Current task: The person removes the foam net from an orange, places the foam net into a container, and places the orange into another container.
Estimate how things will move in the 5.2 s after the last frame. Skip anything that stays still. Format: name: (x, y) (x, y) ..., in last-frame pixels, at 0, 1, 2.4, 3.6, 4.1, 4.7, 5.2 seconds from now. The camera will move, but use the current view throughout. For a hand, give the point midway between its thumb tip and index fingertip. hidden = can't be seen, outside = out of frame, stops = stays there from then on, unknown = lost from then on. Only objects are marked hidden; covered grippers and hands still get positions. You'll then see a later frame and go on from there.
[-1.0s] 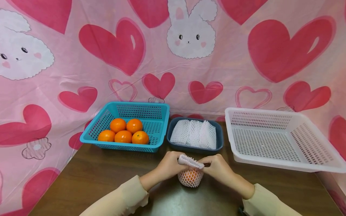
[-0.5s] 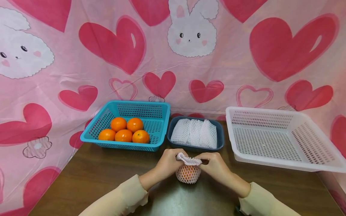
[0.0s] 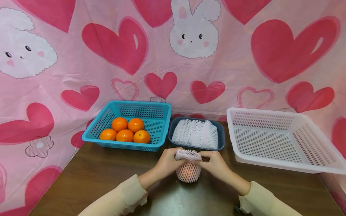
orange: (189, 172) (189, 175) (187, 174) (187, 174) (187, 174) (184, 167) (175, 156)
white foam net: (189, 164) (190, 156) (188, 129) (186, 133) (187, 131) stops
left hand: (189, 160) (191, 174) (191, 175) (192, 175) (192, 175) (190, 167) (181, 155)
right hand: (193, 163) (194, 152) (194, 123) (185, 139) (187, 138) (188, 132) (184, 132)

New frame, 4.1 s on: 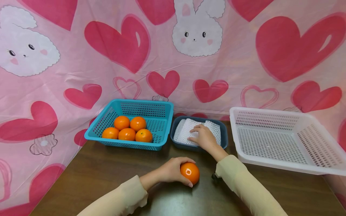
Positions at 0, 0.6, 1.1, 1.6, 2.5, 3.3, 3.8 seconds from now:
orange: (189, 173) (186, 167) (177, 156) (165, 137) (156, 121) (158, 125) hidden
left hand: (194, 175) (192, 167) (183, 155) (169, 133) (158, 117) (159, 124) unknown
right hand: (189, 137) (190, 132) (186, 131) (176, 136) (166, 139) (165, 140) unknown

